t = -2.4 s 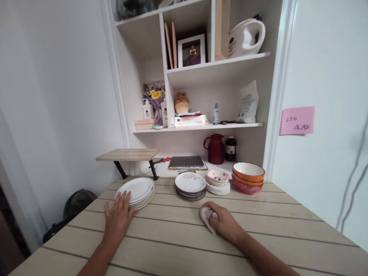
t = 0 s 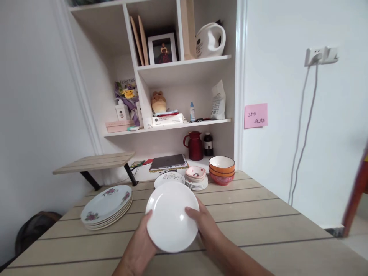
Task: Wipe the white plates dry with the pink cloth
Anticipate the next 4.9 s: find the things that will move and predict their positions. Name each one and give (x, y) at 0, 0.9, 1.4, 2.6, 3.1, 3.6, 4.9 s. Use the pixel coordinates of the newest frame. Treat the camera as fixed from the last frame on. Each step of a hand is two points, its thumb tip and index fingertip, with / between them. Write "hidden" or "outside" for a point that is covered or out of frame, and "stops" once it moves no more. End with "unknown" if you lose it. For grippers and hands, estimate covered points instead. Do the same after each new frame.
plain white plate: (173, 217) (155, 212) (174, 227) (181, 237) (181, 234) (172, 223) (182, 238)
pink cloth: hidden (186, 212) (189, 202) (176, 207) (175, 207) (182, 236) (181, 240)
left hand: (157, 212)/(165, 208) (148, 217)/(150, 209) (161, 222)/(168, 215) (171, 234)/(176, 220) (169, 231)/(174, 218) (162, 219)/(168, 211) (164, 218)/(182, 220)
right hand: (186, 209)/(183, 195) (192, 217)/(189, 215) (195, 210)/(189, 208) (181, 218)/(172, 208) (179, 216)/(171, 208) (191, 242)/(179, 236) (188, 253)/(173, 243)

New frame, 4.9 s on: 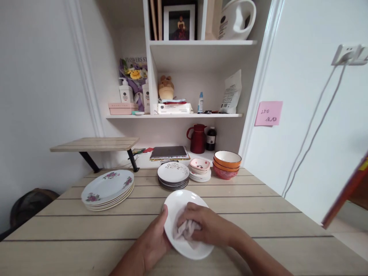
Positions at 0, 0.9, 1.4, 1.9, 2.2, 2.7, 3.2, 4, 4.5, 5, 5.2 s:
plain white plate: (188, 225) (189, 227) (192, 234) (189, 229) (189, 227) (194, 236) (186, 226) (189, 226) (190, 227) (188, 225) (187, 225)
pink cloth: (187, 227) (183, 231) (182, 199) (174, 236) (197, 257) (181, 203) (204, 233) (197, 209) (178, 231) (202, 212) (200, 236)
left hand: (171, 205)/(187, 208) (169, 204)/(187, 207) (168, 206)/(186, 209) (164, 204)/(187, 210) (165, 204)/(187, 207) (164, 207)/(186, 209) (167, 207)/(180, 205) (168, 205)/(180, 206) (162, 203)/(186, 207) (166, 204)/(182, 207) (166, 203)/(183, 206)
right hand: (194, 239)/(178, 229) (190, 238)/(173, 230) (186, 207)/(177, 195) (183, 249)/(166, 244) (203, 264)/(185, 265) (185, 208)/(176, 201) (212, 243)/(200, 235) (203, 216)/(192, 208) (183, 239)/(169, 232) (208, 221)/(197, 211) (208, 247)/(198, 240)

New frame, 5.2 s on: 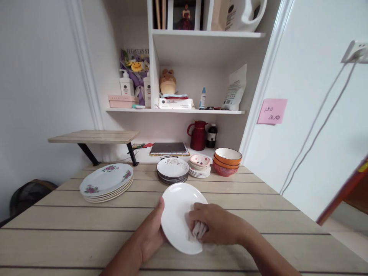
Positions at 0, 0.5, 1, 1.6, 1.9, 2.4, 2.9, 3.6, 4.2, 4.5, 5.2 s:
pink cloth: (198, 230) (186, 192) (175, 197) (199, 250) (200, 202) (176, 201) (206, 236) (178, 198) (203, 210) (188, 193) (199, 242)
right hand: (206, 241)/(196, 233) (189, 197)/(182, 188) (179, 204)/(169, 193) (210, 253)/(188, 259) (209, 208)/(194, 201) (182, 208)/(168, 201) (219, 241)/(196, 240) (183, 203)/(169, 198) (215, 215)/(198, 209) (194, 199)/(184, 191) (212, 239)/(191, 253)

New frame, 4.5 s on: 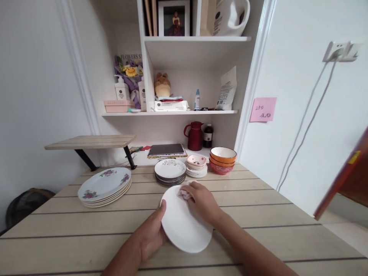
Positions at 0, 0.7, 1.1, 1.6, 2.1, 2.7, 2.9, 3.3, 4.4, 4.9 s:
plain white plate: (186, 219) (184, 222) (184, 215) (187, 224) (186, 220) (187, 220) (188, 222) (188, 227) (188, 224) (187, 222)
pink cloth: (185, 193) (196, 240) (195, 204) (176, 196) (189, 250) (186, 194) (179, 194) (173, 229) (173, 206) (203, 222)
right hand: (191, 199)/(181, 191) (208, 236)/(189, 251) (203, 205)/(191, 200) (182, 202)/(169, 198) (198, 251)/(178, 260) (192, 197)/(183, 192) (185, 201)/(172, 195) (182, 235)/(168, 240) (177, 209)/(166, 201) (212, 226)/(202, 220)

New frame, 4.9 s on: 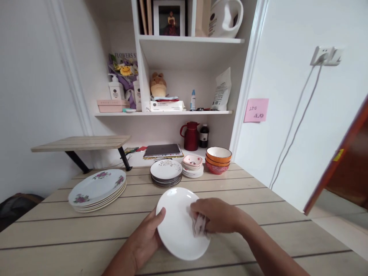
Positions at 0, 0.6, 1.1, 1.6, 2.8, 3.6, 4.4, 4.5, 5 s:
pink cloth: (199, 223) (178, 202) (175, 217) (179, 191) (183, 193) (189, 217) (191, 202) (196, 212) (169, 214)
left hand: (166, 208)/(173, 202) (163, 203)/(176, 203) (158, 200)/(177, 202) (158, 200)/(177, 202) (163, 201)/(169, 199) (164, 205)/(172, 199) (166, 207)/(170, 200) (166, 207)/(170, 200) (162, 201)/(178, 203)
right hand: (208, 228)/(198, 222) (187, 205)/(175, 199) (185, 222)/(170, 208) (183, 197)/(177, 192) (192, 197)/(182, 191) (199, 220)/(187, 218) (198, 204)/(189, 200) (205, 216)/(195, 213) (175, 219)/(164, 213)

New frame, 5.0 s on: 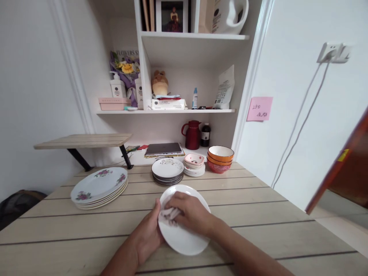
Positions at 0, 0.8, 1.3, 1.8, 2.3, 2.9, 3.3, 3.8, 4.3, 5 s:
plain white plate: (184, 220) (183, 221) (185, 220) (183, 221) (185, 223) (192, 235) (185, 233) (172, 213) (180, 218) (185, 226)
pink cloth: (171, 212) (192, 235) (182, 191) (200, 236) (173, 198) (202, 212) (193, 202) (182, 229) (191, 202) (170, 197)
left hand: (164, 199)/(179, 202) (162, 199)/(180, 204) (163, 199)/(179, 202) (162, 200)/(179, 204) (160, 197)/(178, 200) (160, 198)/(174, 196) (168, 217)/(162, 195) (160, 210)/(160, 190) (168, 217)/(173, 195) (171, 223)/(174, 199)
right hand: (177, 217)/(165, 211) (199, 243)/(184, 236) (189, 195)/(179, 189) (210, 243)/(198, 235) (179, 202)/(170, 195) (209, 211)/(200, 209) (200, 206)/(191, 199) (192, 233)/(180, 227) (196, 205)/(188, 196) (178, 201)/(170, 199)

